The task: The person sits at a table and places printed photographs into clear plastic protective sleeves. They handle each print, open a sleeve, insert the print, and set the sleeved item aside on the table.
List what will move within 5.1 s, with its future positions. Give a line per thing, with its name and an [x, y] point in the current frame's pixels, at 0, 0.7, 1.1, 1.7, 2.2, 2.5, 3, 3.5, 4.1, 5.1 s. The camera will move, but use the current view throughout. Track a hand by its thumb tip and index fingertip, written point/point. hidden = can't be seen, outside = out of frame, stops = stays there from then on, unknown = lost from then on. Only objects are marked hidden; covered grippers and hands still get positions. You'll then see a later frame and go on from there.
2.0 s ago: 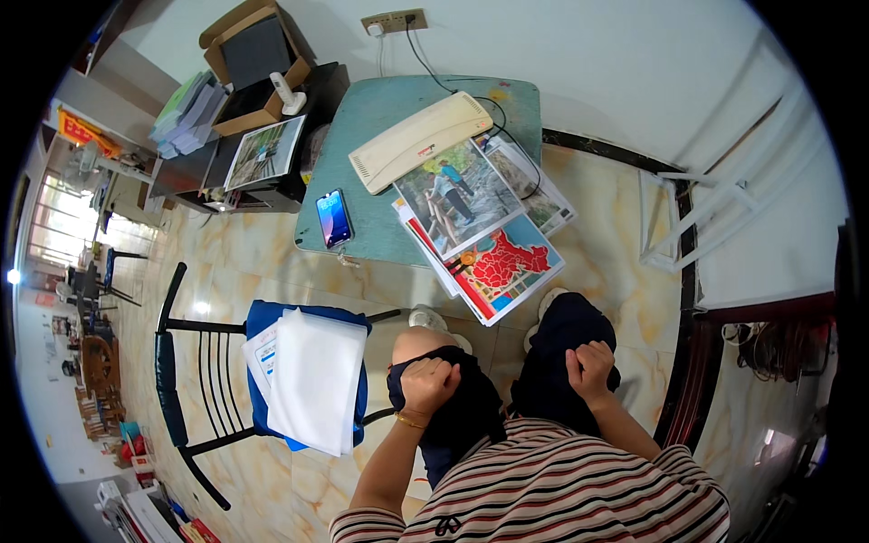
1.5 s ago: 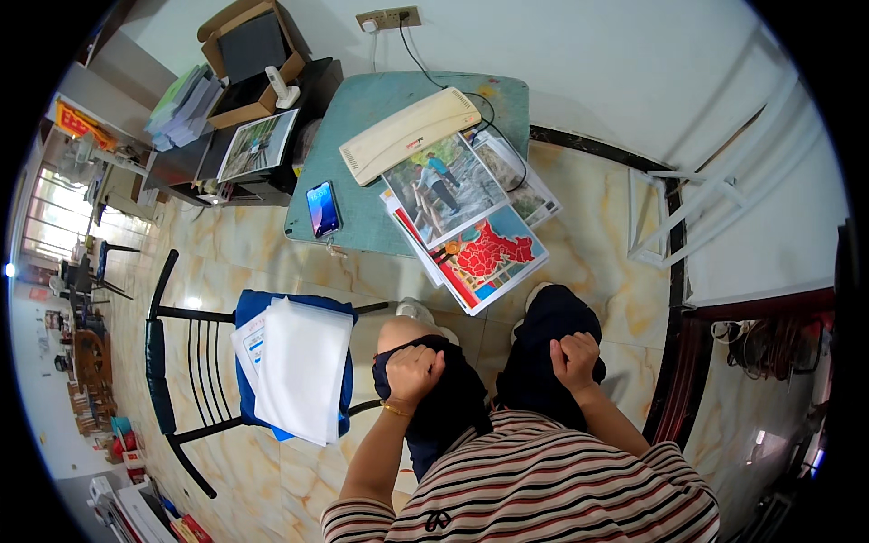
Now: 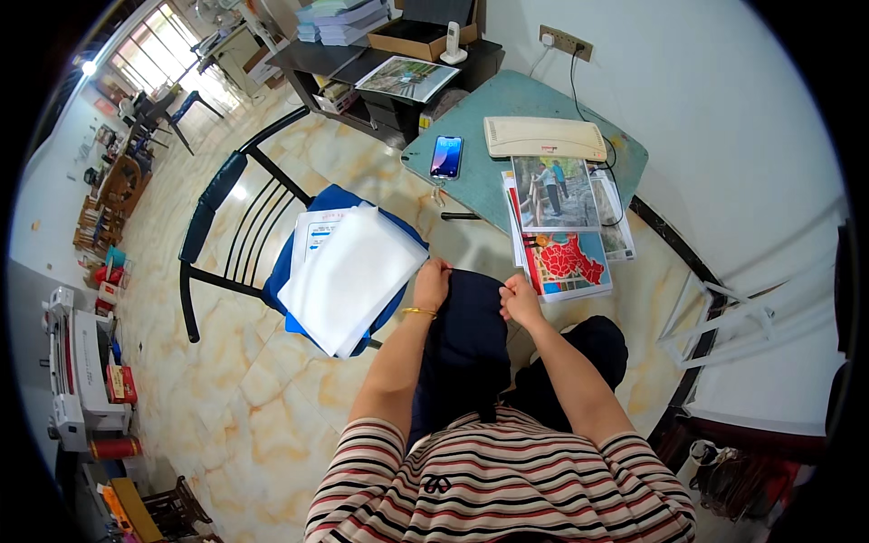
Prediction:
clear plastic sleeve: [358, 278] [356, 280] [349, 278] [442, 299] [465, 334] [470, 334] [472, 333] [478, 323] [486, 321] [485, 319]
left hand: [449, 271]/[449, 268] [396, 296]/[387, 274] [386, 287]/[377, 273] [456, 350]/[465, 338] [508, 363]/[508, 353] [516, 363]/[514, 357] [514, 361]/[514, 361] [503, 323]/[510, 328] [527, 356]/[527, 340] [519, 354]/[520, 350]
right hand: [501, 290]/[507, 288] [519, 334]/[519, 327] [530, 342]/[530, 337] [524, 331]/[499, 325] [513, 368]/[514, 337] [512, 372]/[515, 343] [507, 376]/[515, 348] [517, 362]/[531, 332] stops

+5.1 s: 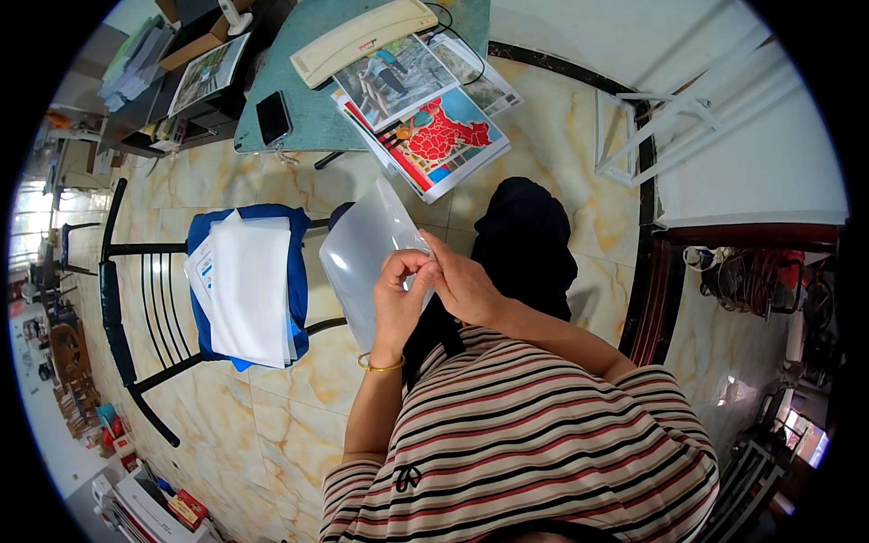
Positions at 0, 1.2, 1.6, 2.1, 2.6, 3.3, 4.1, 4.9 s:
clear plastic sleeve: [369, 258] [382, 290] [380, 292] [379, 292] [407, 267] [436, 268] [439, 262] [453, 271]
photo print of couple with red map: [440, 138] [440, 138] [440, 138] [440, 138] [440, 138] [440, 138] [439, 129] [426, 156]
left hand: [431, 268]/[430, 264] [413, 258]/[428, 259] [413, 259]/[431, 258] [416, 258]/[430, 260] [357, 286]/[361, 282] [292, 291]/[297, 280] [331, 293]/[316, 280] [368, 230]/[403, 205]
right hand: [432, 275]/[427, 233] [440, 263]/[421, 240] [441, 265]/[421, 242] [436, 272]/[420, 243] [472, 210]/[457, 204] [564, 189]/[563, 182] [432, 195]/[421, 169] [507, 200]/[502, 185]

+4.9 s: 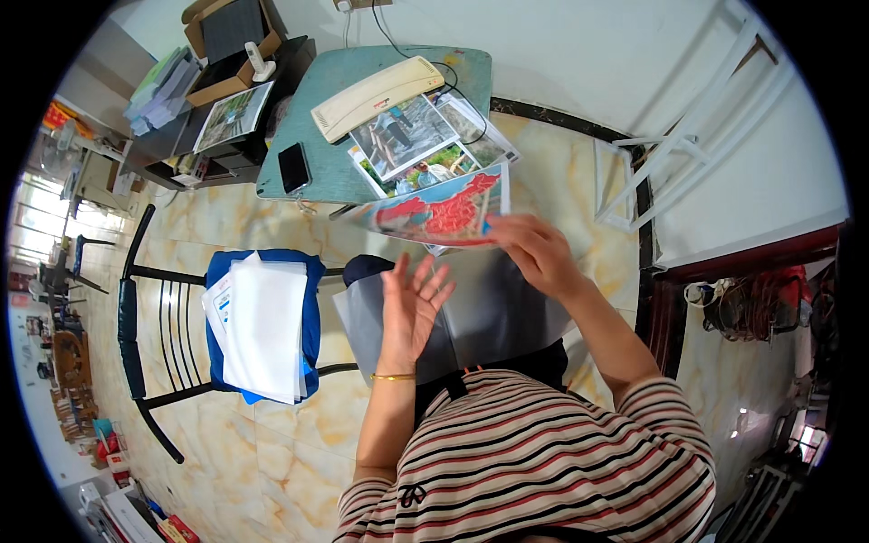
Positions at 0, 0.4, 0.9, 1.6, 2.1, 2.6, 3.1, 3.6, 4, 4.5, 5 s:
clear plastic sleeve: [455, 315] [455, 315] [455, 315] [427, 331] [523, 298] [523, 300] [475, 304] [427, 310] [428, 311] [431, 315] [432, 317]
photo print of couple with red map: [432, 213] [477, 229] [516, 277] [518, 300] [522, 298] [521, 296] [474, 301] [422, 308] [421, 309] [425, 316] [424, 318]
left hand: [380, 278]/[412, 257] [422, 287]/[414, 264] [349, 356]/[350, 351] [357, 350]/[350, 322] [584, 345]/[600, 319] [456, 321]/[461, 314] [412, 321]/[408, 309] [413, 336]/[382, 309] [409, 324]/[402, 307] [354, 331]/[360, 335] [357, 335]/[363, 338]
right hand: [503, 251]/[498, 238] [592, 317]/[569, 260] [548, 320]/[543, 311] [551, 330]/[549, 322] [550, 329]/[548, 318] [554, 332]/[554, 321] [554, 314]/[552, 292] [502, 306]/[501, 300] stops

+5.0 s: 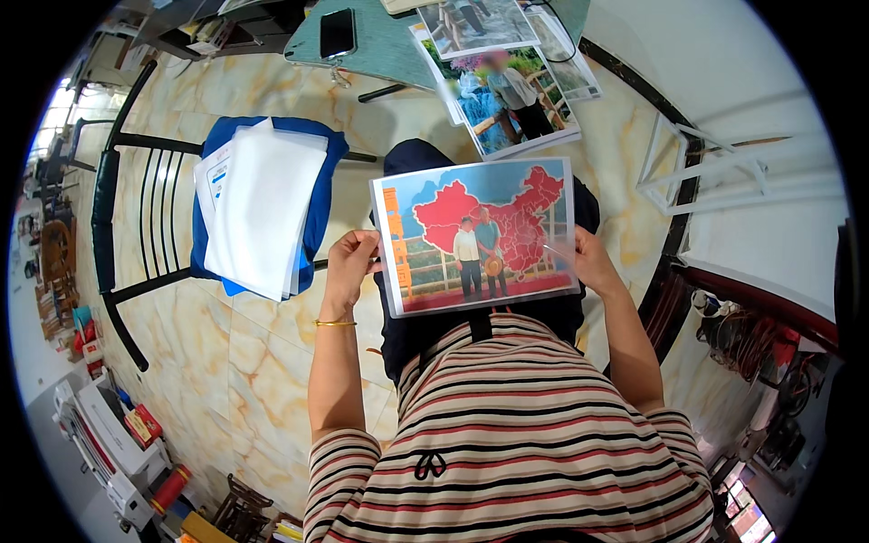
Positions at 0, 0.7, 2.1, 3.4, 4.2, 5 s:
left hand: [373, 233]/[380, 238] [372, 235]/[375, 243] [374, 238]/[377, 244] [373, 236]/[376, 245] [392, 243]/[362, 226] [375, 233]/[382, 240]

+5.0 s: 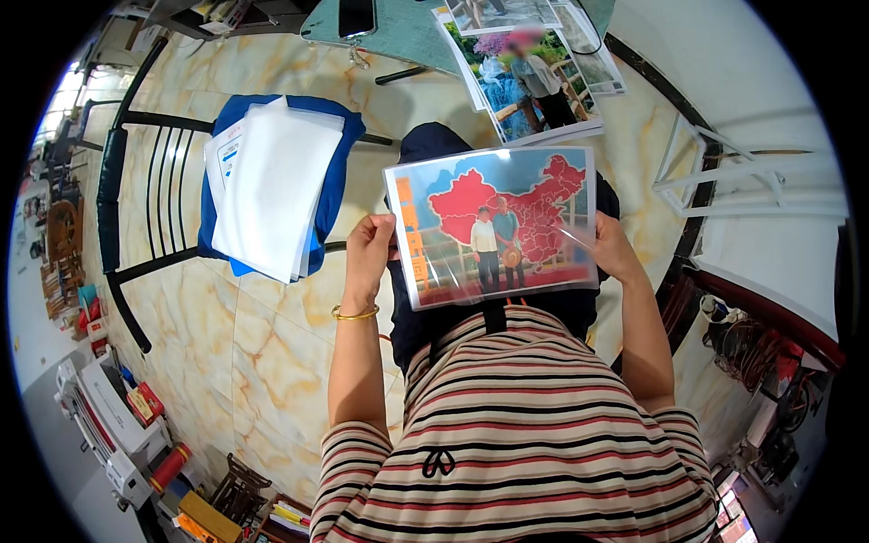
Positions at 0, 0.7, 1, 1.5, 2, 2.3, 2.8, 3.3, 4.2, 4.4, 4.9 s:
clear plastic sleeve: [494, 225] [492, 226] [492, 227] [490, 228] [492, 229] [490, 227] [485, 226] [494, 224] [535, 125] [529, 127] [524, 125]
photo print of couple with red map: [494, 225] [492, 226] [492, 227] [490, 228] [492, 229] [490, 227] [485, 226] [494, 224] [535, 125] [529, 127] [524, 125]
left hand: [389, 217]/[396, 224] [389, 219]/[394, 227] [393, 220]/[394, 228] [399, 222]/[395, 230] [399, 220]/[394, 228] [417, 226]/[389, 216] [503, 241]/[497, 213] [385, 222]/[394, 205] [495, 180]/[498, 172] [474, 169]/[479, 166] [486, 197]/[487, 191]
right hand: [568, 233]/[566, 224] [566, 232]/[567, 226] [566, 234]/[566, 227] [565, 235]/[563, 229] [566, 234]/[565, 227] [564, 235]/[564, 227] [563, 232]/[561, 226] [580, 220]/[566, 215] [542, 195]/[541, 192] [563, 197]/[565, 194] [573, 194]/[565, 194]

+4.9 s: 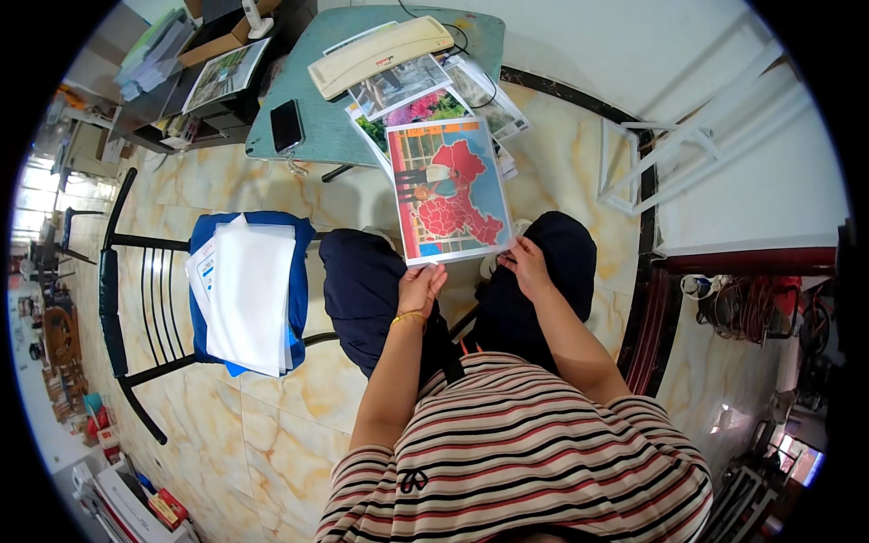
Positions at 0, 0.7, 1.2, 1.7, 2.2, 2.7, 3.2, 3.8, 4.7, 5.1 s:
right hand: [510, 239]/[504, 240] [507, 238]/[506, 242] [505, 238]/[503, 243] [504, 240]/[503, 244] [504, 245]/[505, 248] [505, 243]/[504, 249] [505, 243]/[503, 249] [508, 240]/[503, 244] [500, 213]/[499, 218] [500, 212]/[500, 218]

